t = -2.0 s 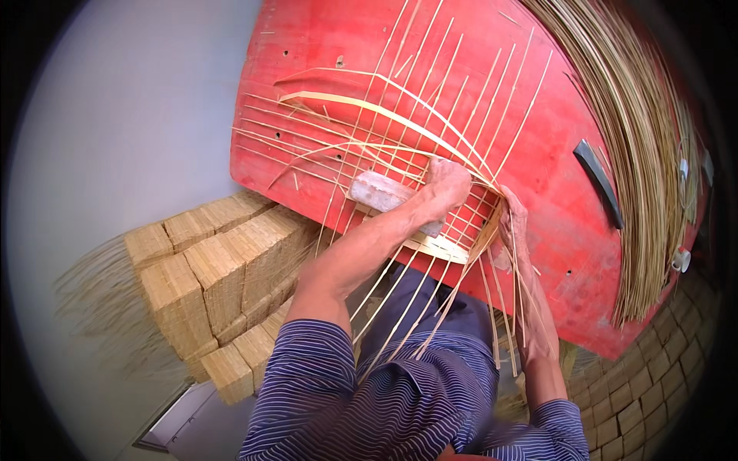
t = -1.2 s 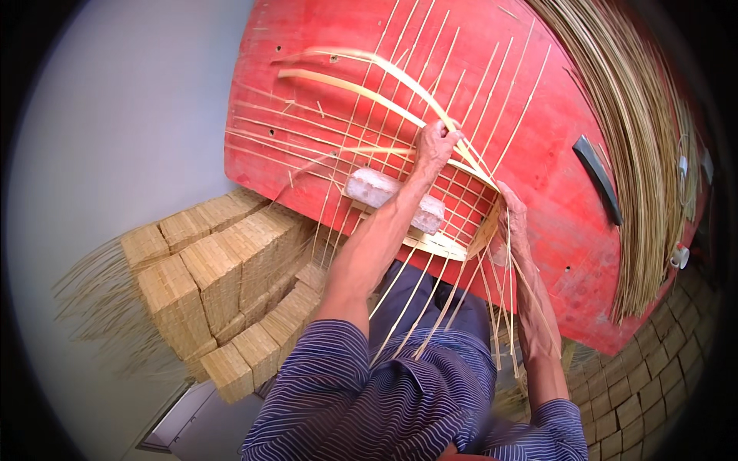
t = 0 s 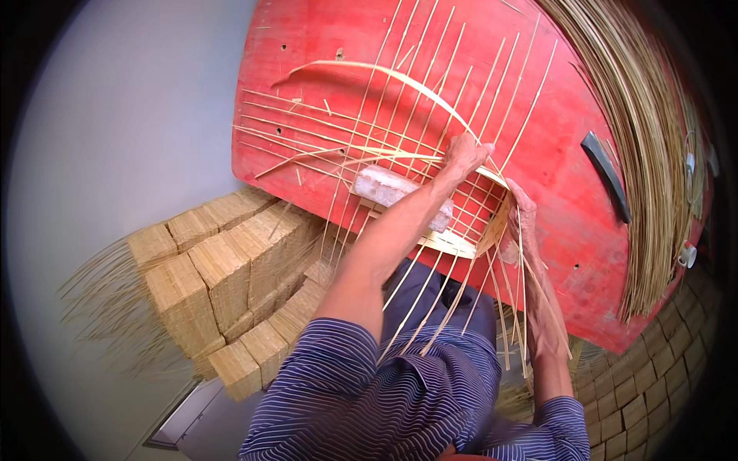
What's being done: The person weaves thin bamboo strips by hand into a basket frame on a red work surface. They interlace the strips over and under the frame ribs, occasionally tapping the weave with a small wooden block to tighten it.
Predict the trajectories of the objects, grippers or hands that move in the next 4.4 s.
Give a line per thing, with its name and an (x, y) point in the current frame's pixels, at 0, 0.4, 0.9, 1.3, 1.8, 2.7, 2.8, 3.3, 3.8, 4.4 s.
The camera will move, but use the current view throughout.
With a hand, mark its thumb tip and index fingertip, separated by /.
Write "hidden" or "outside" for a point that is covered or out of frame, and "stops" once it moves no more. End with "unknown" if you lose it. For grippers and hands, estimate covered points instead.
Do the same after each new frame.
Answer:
wide bamboo weaving strips: (406, 83) (468, 89) (492, 99) (495, 98) (439, 122) (408, 113) (402, 110) (399, 85) (474, 70) (385, 99)
left hand: (490, 149)/(475, 155) (502, 128)/(504, 124) (513, 141)/(513, 137) (518, 152)/(510, 143) (495, 172)/(504, 172) (445, 144)/(440, 149) (432, 122)/(427, 131) (418, 87)/(413, 89) (488, 79)/(492, 71) (396, 107)/(393, 108)

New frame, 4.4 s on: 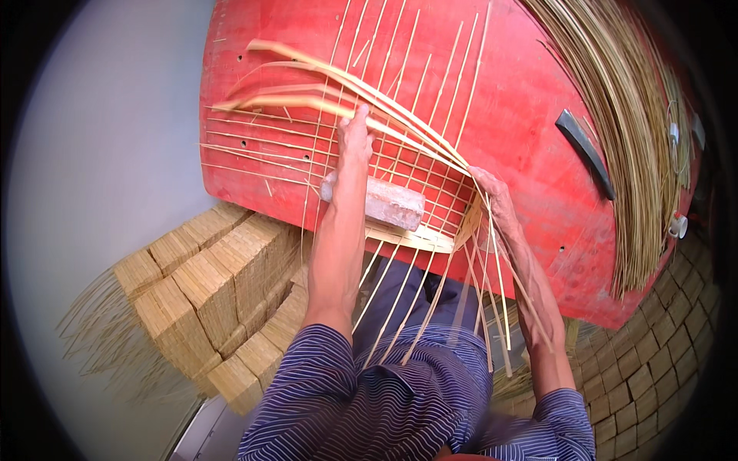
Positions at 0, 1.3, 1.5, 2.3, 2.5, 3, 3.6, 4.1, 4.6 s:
wide bamboo weaving strips: (352, 98) (365, 101) (367, 103) (392, 78) (422, 64) (414, 55) (362, 129) (341, 137) (335, 155)
left hand: (363, 105)/(361, 107) (406, 153)/(401, 140) (413, 157)/(403, 143) (427, 95)/(444, 104) (452, 96)/(457, 100) (433, 113)/(439, 120) (461, 183)/(460, 179) (454, 181)/(455, 157) (416, 164)/(398, 153)

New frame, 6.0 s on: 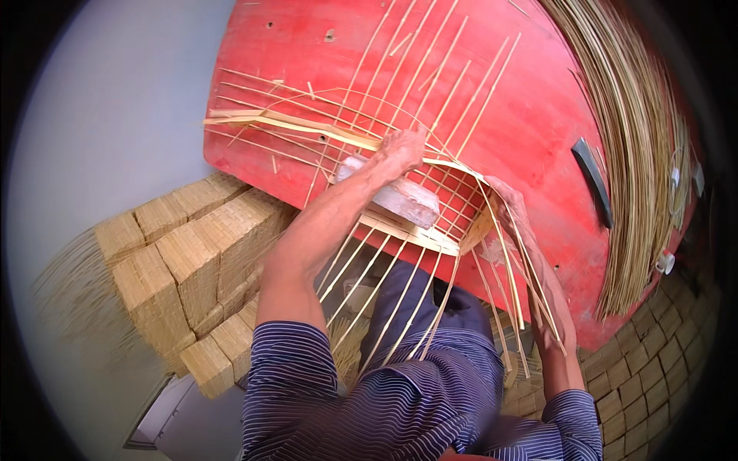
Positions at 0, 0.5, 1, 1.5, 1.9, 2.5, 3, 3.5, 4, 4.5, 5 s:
wide bamboo weaving strips: (346, 137) (379, 79) (389, 86) (385, 78) (397, 79) (369, 124) (409, 121) (422, 128) (403, 122) (378, 103) (355, 97)
left hand: (417, 152)/(412, 132) (427, 119)/(418, 117) (427, 127)/(419, 112) (432, 130)/(430, 117) (434, 122)/(431, 107) (459, 156)/(470, 155) (478, 161)/(459, 150) (472, 161)/(462, 155) (469, 165)/(457, 161) (443, 147)/(426, 144) (407, 123)/(411, 118)
right hand: (486, 197)/(485, 179) (490, 187)/(481, 182) (509, 147)/(504, 141) (467, 127)/(460, 130) (439, 142)/(439, 135) (460, 155)/(453, 142) (468, 147)/(465, 148) (482, 157)/(473, 155) (471, 167)/(466, 163) (472, 166)/(468, 159) (470, 172)/(459, 159)

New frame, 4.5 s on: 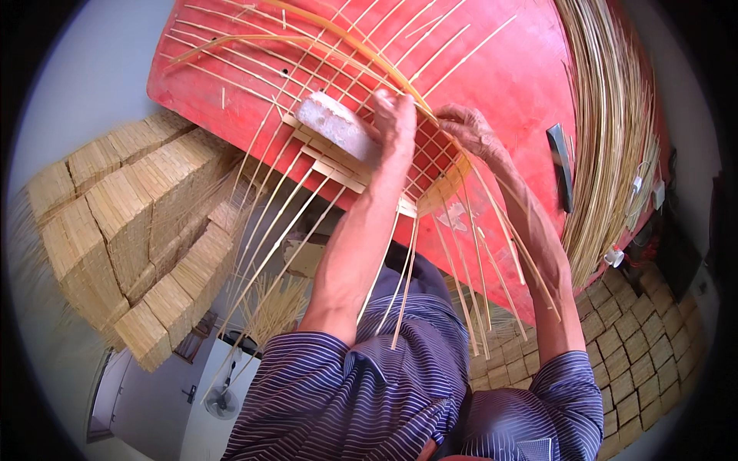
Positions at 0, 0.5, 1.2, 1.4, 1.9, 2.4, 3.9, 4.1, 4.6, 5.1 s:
wide bamboo weaving strips: (346, 44) (322, 34) (326, 35) (337, 35) (351, 20) (399, 28) (337, 42) (344, 33) (335, 25) (332, 37)
bamboo basket frame: (386, 127) (380, 133) (379, 133) (383, 132) (381, 133) (382, 135) (384, 135) (386, 141) (377, 140) (376, 137)
left hand: (409, 100)/(389, 94) (375, 69)/(380, 65) (384, 53)/(357, 55) (388, 55)/(364, 67) (380, 49)/(369, 49) (401, 51)/(407, 44) (381, 59)/(361, 68) (359, 57)/(357, 47) (354, 61)/(356, 60) (366, 59)/(349, 52)
right hand: (440, 124)/(434, 116) (436, 130)/(425, 114) (436, 126)/(419, 104) (438, 128)/(420, 106) (438, 129)/(416, 111) (423, 64)/(411, 70) (425, 112)/(417, 105) (411, 118)/(403, 109) (416, 115)/(401, 92) (416, 117)/(398, 92)

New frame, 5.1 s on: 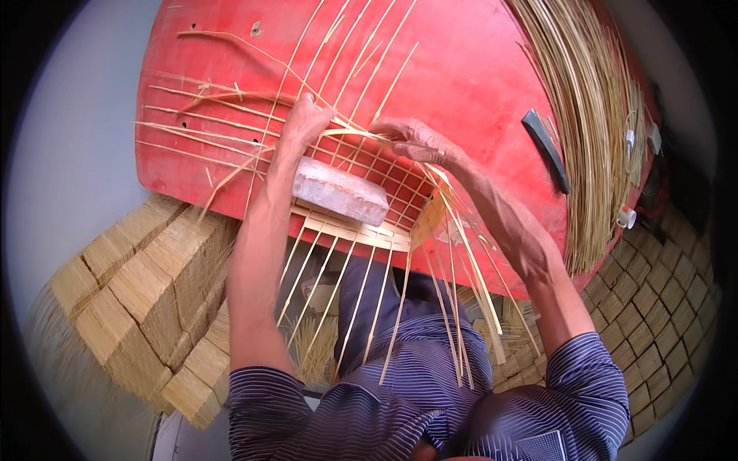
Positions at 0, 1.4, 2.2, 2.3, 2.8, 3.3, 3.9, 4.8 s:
wide bamboo weaving strips: (294, 92) (287, 84) (312, 93) (314, 95) (317, 101) (325, 102) (329, 101) (292, 92)
left hand: (332, 106)/(315, 101) (354, 109)/(343, 101) (381, 133)/(369, 131) (382, 134)/(371, 132) (385, 132)/(372, 133) (392, 131)/(374, 130) (394, 128)/(375, 129) (322, 93)/(325, 81)
right hand: (392, 152)/(369, 131) (351, 122)/(342, 107) (377, 114)/(376, 118) (380, 114)/(379, 118) (379, 118)/(378, 120) (379, 117)/(380, 120) (391, 117)/(386, 117) (376, 137)/(369, 125)

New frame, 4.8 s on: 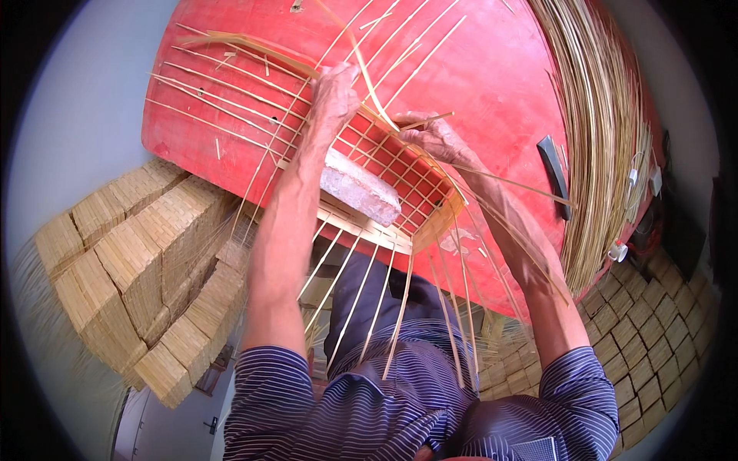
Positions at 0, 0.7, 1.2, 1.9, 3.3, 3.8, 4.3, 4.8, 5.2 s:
wide bamboo weaving strips: (323, 75) (321, 62) (344, 47) (327, 56) (345, 89) (334, 72) (298, 64) (298, 55) (275, 75)
left hand: (353, 82)/(357, 71) (376, 83)/(347, 87) (357, 71)/(356, 61) (357, 75)/(350, 70) (397, 128)/(377, 123) (378, 109)/(363, 99) (349, 102)/(341, 100) (322, 91)/(330, 72) (327, 93)/(324, 87)
right hand: (400, 135)/(393, 122) (401, 139)/(387, 126) (402, 110)/(390, 108) (376, 114)/(368, 104) (392, 111)/(391, 112) (397, 113)/(397, 114) (381, 118)/(379, 118) (376, 135)/(363, 115) (382, 130)/(368, 110)

